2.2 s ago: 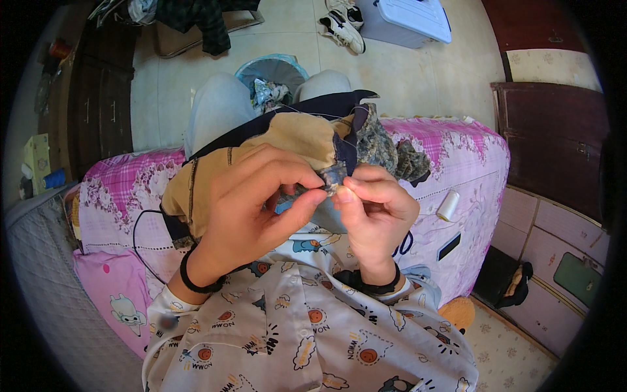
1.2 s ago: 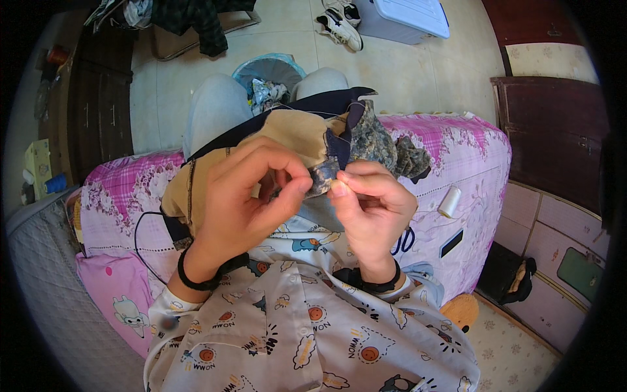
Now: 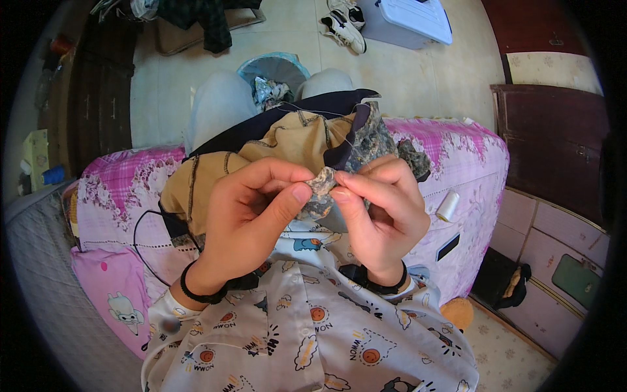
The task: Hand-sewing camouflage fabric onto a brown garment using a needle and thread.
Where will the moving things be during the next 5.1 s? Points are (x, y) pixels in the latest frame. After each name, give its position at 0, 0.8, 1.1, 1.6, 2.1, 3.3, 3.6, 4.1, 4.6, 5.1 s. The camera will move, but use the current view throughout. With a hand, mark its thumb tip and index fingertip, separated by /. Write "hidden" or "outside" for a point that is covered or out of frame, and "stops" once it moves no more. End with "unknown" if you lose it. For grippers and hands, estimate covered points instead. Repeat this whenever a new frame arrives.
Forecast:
camouflage garment with tan lining and navy trim: (299, 149) (299, 154) (302, 154) (308, 163) stops
sewing needle with white thread: hidden hidden hidden hidden (342, 230) (340, 225) (339, 223) (341, 220) (335, 220) (316, 234)
left hand: (303, 189)/(310, 174) (312, 203)/(318, 195) (321, 202)/(323, 193) (312, 240)/(320, 229) (321, 249)/(320, 240) (312, 242)/(306, 238) (310, 243)/(304, 236) (308, 240)/(304, 233) (307, 232)/(301, 220) (304, 240)/(299, 225)
right hand: (331, 189)/(343, 170) (342, 213)/(320, 197) (356, 210)/(327, 189) (342, 226)/(353, 218) (350, 246)/(360, 232) (360, 218)/(365, 202) (358, 218)/(364, 202) (350, 220)/(358, 202) (345, 213)/(349, 201) (324, 220)/(330, 217)

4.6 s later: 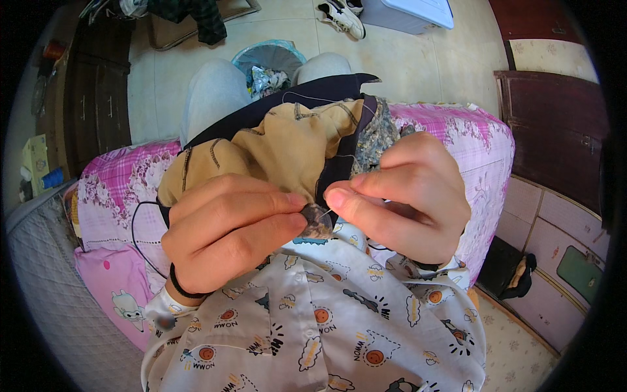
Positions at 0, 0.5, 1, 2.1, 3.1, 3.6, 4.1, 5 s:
camouflage garment with tan lining and navy trim: (292, 155) (290, 154) (283, 153) (277, 159) stops
sewing needle with white thread: (326, 213) (307, 227) (301, 217) (293, 210) (295, 223) (295, 242) stops
left hand: (296, 226)/(287, 214) (292, 235)/(285, 219) (294, 218)/(278, 204) (282, 218)/(274, 202) (279, 231)/(280, 218) (281, 264)/(277, 255) (281, 265)/(278, 254) (280, 255)/(277, 242)
right hand: (338, 204)/(340, 191) (316, 212)/(322, 209) (307, 213)/(313, 208) (308, 214)/(302, 201) (309, 215)/(301, 198) (298, 216)/(302, 214) (304, 213)/(305, 209) (302, 216)/(304, 208)

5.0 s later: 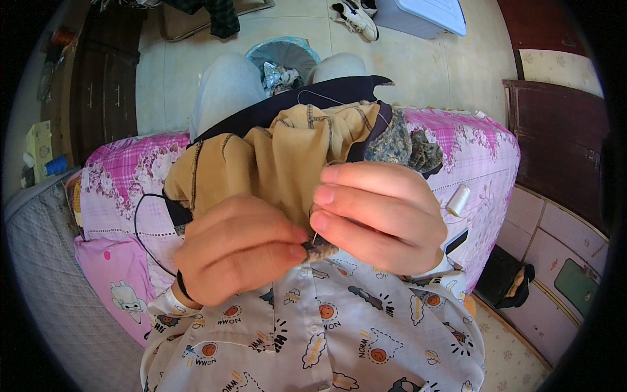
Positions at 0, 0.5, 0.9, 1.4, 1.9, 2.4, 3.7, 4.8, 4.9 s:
camouflage garment with tan lining and navy trim: (302, 157) (300, 158) (299, 158) (301, 158) (300, 153) (303, 151) (294, 154) (271, 153) (271, 153)
sewing needle with white thread: (315, 238) (311, 219) (310, 215) hidden hidden hidden hidden hidden hidden
left hand: (297, 255)/(297, 243) (303, 226)/(295, 211) (301, 223)/(290, 208) (293, 222)/(293, 201) (286, 212)/(280, 185) (298, 217)/(294, 200) (277, 216)/(276, 218) (279, 207)/(277, 196) (295, 205)/(290, 182)
right hand: (321, 217)/(326, 209) (322, 215)/(318, 202) (319, 215)/(317, 204) (322, 196)/(314, 188) (318, 207)/(313, 197) (314, 231)/(318, 227) (511, 223)/(506, 223) (476, 253)/(475, 249) (481, 247)/(481, 242)

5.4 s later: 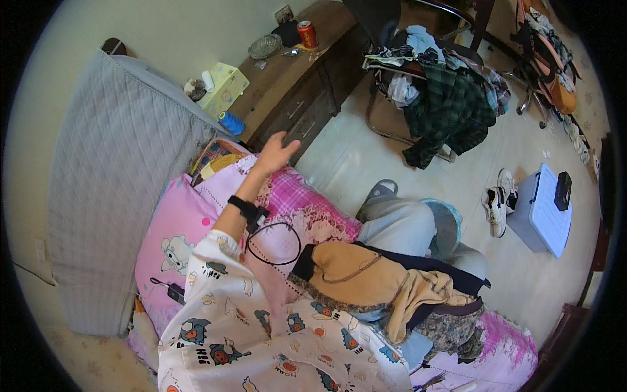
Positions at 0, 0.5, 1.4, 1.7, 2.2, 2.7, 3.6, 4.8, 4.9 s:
small brown button: hidden hidden hidden (385, 209) (422, 322) (423, 329) (428, 328) (450, 329) (449, 327)
left hand: (297, 141)/(285, 130) (276, 108)/(260, 93) (302, 108)/(304, 105) (380, 203)/(389, 193) (415, 323)/(427, 314) (419, 331)/(433, 322) (419, 324)/(442, 319) (443, 224)/(447, 223) (441, 225)/(448, 224)
right hand: (478, 388)/(481, 385) (481, 390)/(483, 387) outside (520, 310)/(524, 305) (427, 326)/(430, 324) (423, 329)/(432, 327) (426, 330)/(428, 325) (453, 329)/(449, 325) (452, 328)/(449, 323)

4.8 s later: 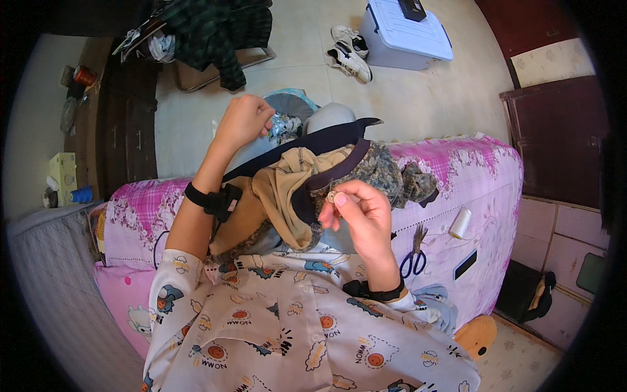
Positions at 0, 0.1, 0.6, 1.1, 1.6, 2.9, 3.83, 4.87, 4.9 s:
sewing needle with white thread: hidden hidden hidden hidden hidden (346, 198) (297, 208) stops
small brown button: (332, 197) (329, 196) (303, 196) hidden hidden (279, 216) (284, 216) (294, 208) (294, 207)
left hand: (261, 111)/(268, 108) (257, 114)/(267, 108) (295, 197)/(298, 181) (299, 201)/(298, 189) (301, 216)/(301, 198) (287, 224)/(274, 208) (288, 224)/(283, 204) (293, 214)/(295, 194) (293, 213)/(295, 193)
right hand: (337, 195)/(328, 193) (334, 194)/(326, 192) (304, 197)/(298, 190) (304, 205)/(298, 195) (307, 216)/(297, 209) (334, 205)/(339, 200) (313, 213)/(309, 206) (304, 209)/(306, 198) (303, 210)/(305, 198)

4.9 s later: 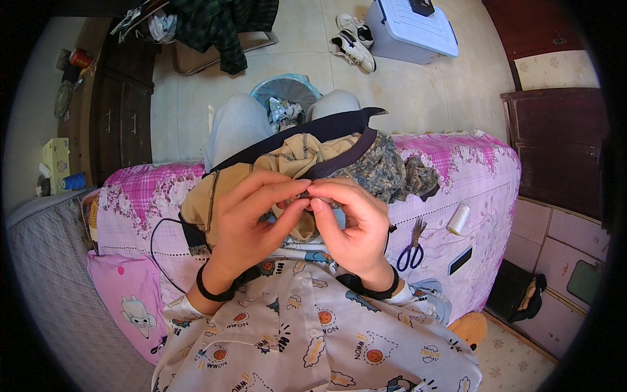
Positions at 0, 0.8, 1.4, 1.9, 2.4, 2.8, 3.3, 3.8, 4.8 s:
sewing needle with white thread: (307, 197) (303, 176) (270, 200) (332, 138) (293, 187) (289, 191) (291, 191) (291, 191) (295, 180)
small brown button: (303, 196) (268, 177) (260, 188) (277, 193) (280, 195) (282, 196) (285, 197) (285, 195) (291, 184)
left hand: (301, 202)/(305, 182) (270, 184)/(268, 161) (267, 198)/(260, 173) (284, 199)/(271, 183) (285, 203)/(277, 181) (287, 204)/(281, 183) (286, 205)/(281, 186) (289, 203)/(284, 182) (289, 188)/(290, 169)
right hand: (312, 199)/(316, 187) (313, 178)/(310, 165) (282, 166)/(259, 164) (321, 145)/(321, 123) (305, 180)/(305, 172) (295, 191)/(295, 183) (296, 191)/(294, 182) (294, 192)/(295, 184) (300, 181)/(301, 171)

